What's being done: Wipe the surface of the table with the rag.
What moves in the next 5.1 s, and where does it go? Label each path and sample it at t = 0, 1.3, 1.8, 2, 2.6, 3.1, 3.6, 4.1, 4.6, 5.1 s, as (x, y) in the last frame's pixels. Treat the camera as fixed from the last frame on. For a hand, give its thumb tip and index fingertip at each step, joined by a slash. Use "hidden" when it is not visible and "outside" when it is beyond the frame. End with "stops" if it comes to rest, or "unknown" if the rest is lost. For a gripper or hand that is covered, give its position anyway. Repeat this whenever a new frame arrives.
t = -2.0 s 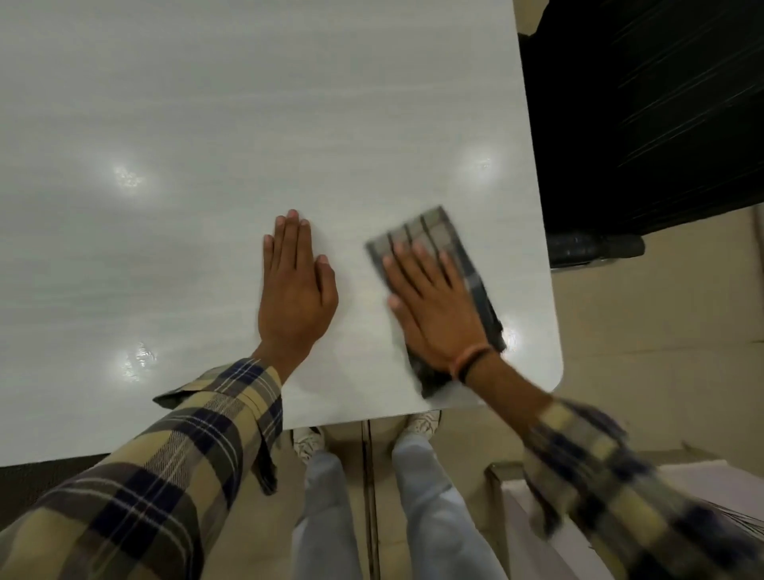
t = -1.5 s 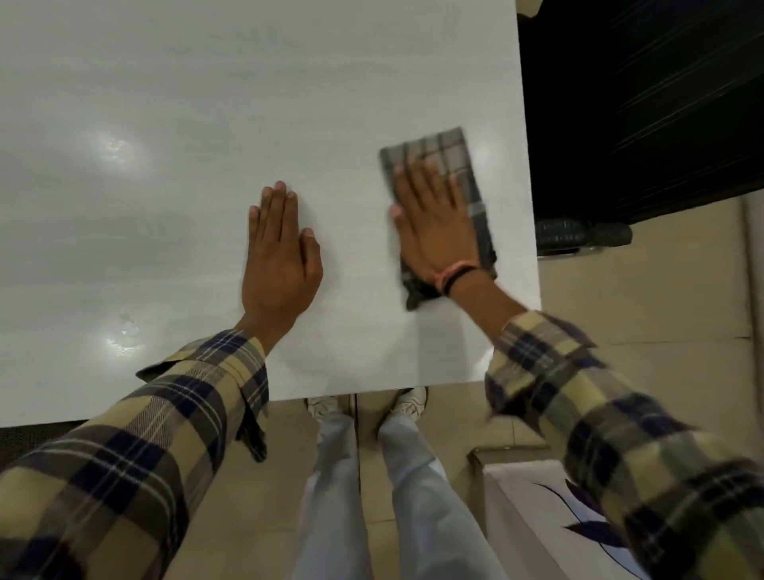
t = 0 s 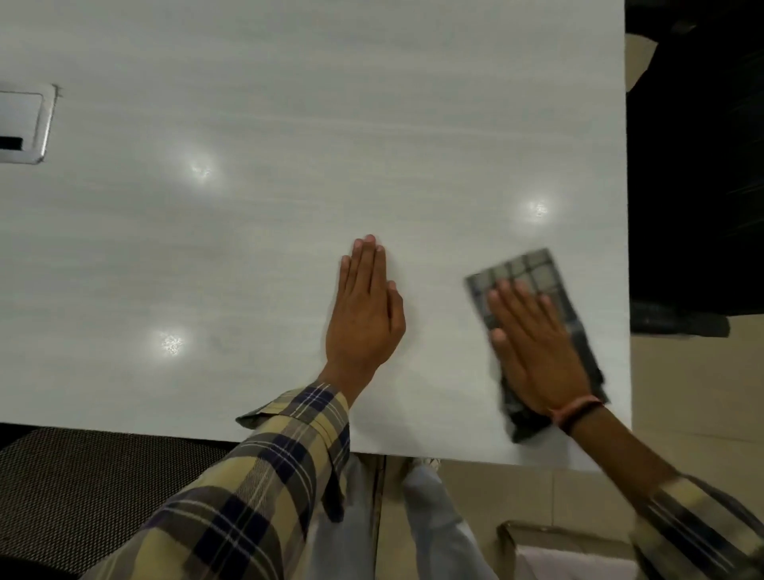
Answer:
gray plaid rag: (535, 342) (108, 338) (46, 329) (134, 211) (497, 373) (586, 277) (556, 166) (558, 121) (544, 122) (569, 77)
left hand: (386, 284)/(372, 245) outside outside outside (396, 286)/(399, 258) (487, 287)/(473, 256) (485, 285)/(470, 251) (519, 206)/(485, 202) (522, 200)/(482, 200) (524, 201)/(483, 203)
right hand: (497, 330)/(494, 292) (75, 378)/(58, 363) outside (85, 217)/(72, 180) (461, 355)/(466, 312) (545, 280)/(526, 245) (522, 183)/(495, 156) (528, 135)/(502, 103) (522, 142)/(487, 117) (543, 88)/(524, 55)

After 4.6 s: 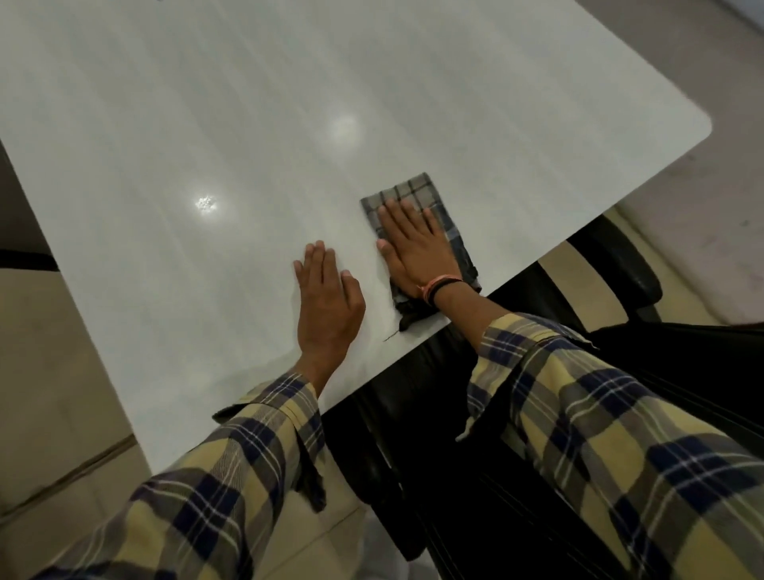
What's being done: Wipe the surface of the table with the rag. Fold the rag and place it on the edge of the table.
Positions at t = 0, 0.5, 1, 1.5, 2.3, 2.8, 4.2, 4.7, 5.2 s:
gray plaid rag: (420, 249) (477, 243) (509, 223) (546, 149) (522, 118) (470, 69) (648, 102) (676, 110) (680, 100)
left hand: (342, 275)/(324, 250) (344, 278)/(321, 252) (405, 266)/(371, 250) (461, 234)/(411, 230) (503, 177)/(462, 186) (497, 167)/(460, 177) (663, 165)/(641, 132) (689, 159)/(679, 160) (662, 107)/(653, 113)
right hand: (384, 241)/(386, 207) (445, 229)/(459, 199) (479, 232)/(465, 201) (517, 151)/(504, 125) (504, 131)/(477, 112) (452, 79)/(427, 61) (689, 145)/(659, 118) (727, 131)/(695, 135) (715, 78)/(681, 71)

